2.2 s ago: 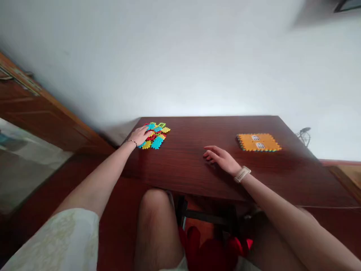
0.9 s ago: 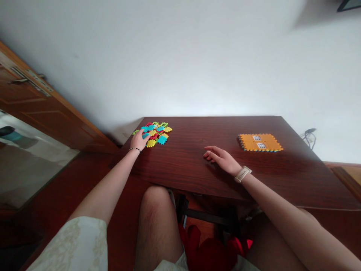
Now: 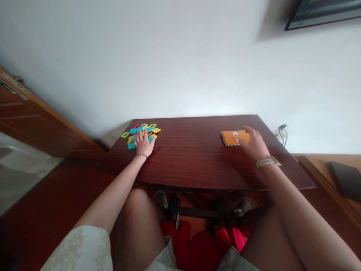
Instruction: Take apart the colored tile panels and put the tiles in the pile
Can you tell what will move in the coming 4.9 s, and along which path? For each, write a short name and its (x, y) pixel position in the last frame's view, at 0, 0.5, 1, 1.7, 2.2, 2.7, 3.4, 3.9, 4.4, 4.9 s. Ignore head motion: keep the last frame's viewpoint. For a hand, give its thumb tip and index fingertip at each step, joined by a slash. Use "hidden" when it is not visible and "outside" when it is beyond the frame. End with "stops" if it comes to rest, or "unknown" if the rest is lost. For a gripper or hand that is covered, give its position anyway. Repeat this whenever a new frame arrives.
orange tile panel: (234, 138) (239, 138) (229, 137) (205, 137) (194, 142) (193, 145) (195, 145) (213, 139) (206, 144) (200, 144)
plain orange tile piece: hidden hidden hidden hidden hidden hidden hidden (173, 140) (185, 146) (189, 146)
left hand: (154, 137)/(146, 130) (190, 145)/(185, 136) (192, 148)/(191, 141) (195, 145)/(198, 146) (186, 139)/(191, 139) (191, 145)/(191, 142) (191, 145)/(191, 143) (177, 139)/(175, 138) (188, 145)/(187, 144) (194, 145)/(192, 143)
right hand: (238, 138)/(242, 127) (244, 140)/(254, 133) unknown

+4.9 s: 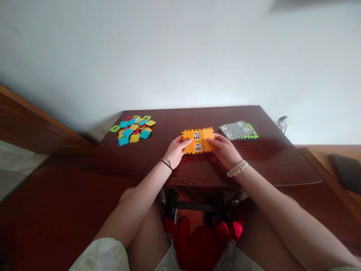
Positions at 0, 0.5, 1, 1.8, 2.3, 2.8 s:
orange tile panel: (204, 140) (203, 140) (203, 141) (201, 144) (203, 146) (205, 148)
plain orange tile piece: (188, 142) (189, 147) (190, 146) (190, 146) (182, 146) (188, 146)
left hand: (194, 140)/(192, 137) (196, 141)/(194, 139) (196, 139)/(193, 137) (197, 138)/(195, 137) (189, 138)/(185, 140) (192, 138)/(187, 139)
right hand: (208, 139)/(209, 137) (207, 139)/(208, 137) (204, 141)/(206, 139) (201, 144)/(202, 142) (206, 145)/(207, 138) (208, 144)/(208, 137)

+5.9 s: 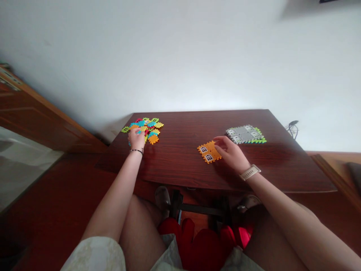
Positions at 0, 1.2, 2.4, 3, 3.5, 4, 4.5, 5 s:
orange tile panel: (210, 151) (205, 152) (203, 148) (203, 150) (205, 150) (205, 149) (204, 151) (199, 149)
orange window tile: hidden (199, 150) (199, 145) (196, 145) (193, 145) (166, 134) (141, 140) (140, 140)
orange window tile: hidden (201, 159) (203, 154) (203, 154) (204, 155) (204, 154) (203, 155) (193, 152)
right hand: (215, 146)/(214, 140) (209, 156)/(205, 146) (204, 154)/(200, 141) (204, 154)/(201, 139) (205, 154)/(202, 141) (205, 155)/(203, 142) (205, 155)/(204, 144) (196, 154)/(197, 143)

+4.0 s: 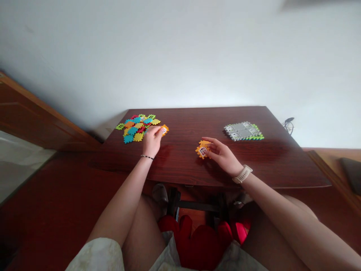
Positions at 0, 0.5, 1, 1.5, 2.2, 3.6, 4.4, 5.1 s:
orange tile panel: (204, 146) (202, 147) (197, 146) (205, 151) (205, 151) (211, 151) (202, 150) (188, 151)
orange window tile: (164, 130) (137, 137) stops
orange window tile: (202, 151) (202, 152) (192, 149) (153, 126) (144, 127) stops
plain orange tile: hidden hidden hidden hidden (205, 144) (182, 143) (124, 136) (123, 136)
left hand: (163, 129)/(164, 131) (138, 136)/(139, 134) (192, 161)/(191, 144) (157, 131)/(153, 122) (175, 139)/(178, 131) (184, 147)/(188, 137) (120, 137)/(121, 135) (191, 158)/(193, 145)
right hand: (204, 152)/(201, 139) (204, 152)/(203, 141) (194, 151)/(195, 140) (198, 141)/(199, 134) (212, 139)/(211, 140) (211, 156)/(206, 140) (205, 154)/(201, 142) (192, 157)/(189, 136)

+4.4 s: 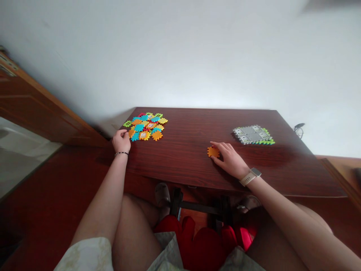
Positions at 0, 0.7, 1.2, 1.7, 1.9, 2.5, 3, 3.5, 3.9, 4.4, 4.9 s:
orange tile panel: (213, 152) (200, 153) (153, 116) (150, 115) stops
grey tile panel: (251, 134) (251, 134) (251, 134) (251, 134) (251, 134) (250, 134) (253, 133) (263, 137) (257, 136) (226, 138) (212, 141)
left hand: (127, 134)/(128, 132) (199, 159)/(202, 146) (157, 119)/(151, 116) (153, 117)/(155, 112) (172, 128)/(175, 121) (205, 146)/(210, 139) (205, 145)/(210, 139) (206, 146)/(210, 140) (210, 148)/(213, 143) (208, 136)/(209, 141) (204, 138)/(204, 137)
right hand: (212, 156)/(210, 143) (200, 158)/(199, 137) (206, 153)/(203, 135) (217, 149)/(213, 134) (237, 137)/(239, 122) (238, 139)/(254, 125) (247, 134)/(267, 126) (267, 136)/(281, 128) (266, 132)/(269, 130) (236, 135)/(235, 132) (223, 139)/(222, 140)

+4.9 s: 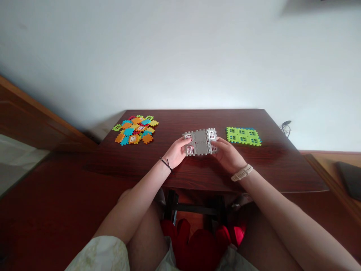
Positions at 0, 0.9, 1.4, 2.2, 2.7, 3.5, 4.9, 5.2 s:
grey tile panel: (200, 142) (200, 144) (182, 138) (196, 145) (195, 148) (195, 156) stops
grey window tile pair: hidden hidden (225, 143) (210, 146) (212, 146) (200, 146) (195, 151) (167, 135)
left hand: (193, 140)/(193, 138) (192, 141)/(190, 142) (177, 134)/(175, 135) (197, 141)/(194, 141) (192, 145)/(190, 142) (198, 142)/(198, 144) (196, 149)/(195, 147) (168, 132)/(166, 132)
right hand: (211, 141)/(211, 141) (210, 145)/(212, 144) (222, 142)/(224, 141) (209, 143)/(210, 144) (211, 141)/(212, 143) (201, 149)/(204, 143) (195, 149)/(199, 147) (200, 143)/(200, 141)

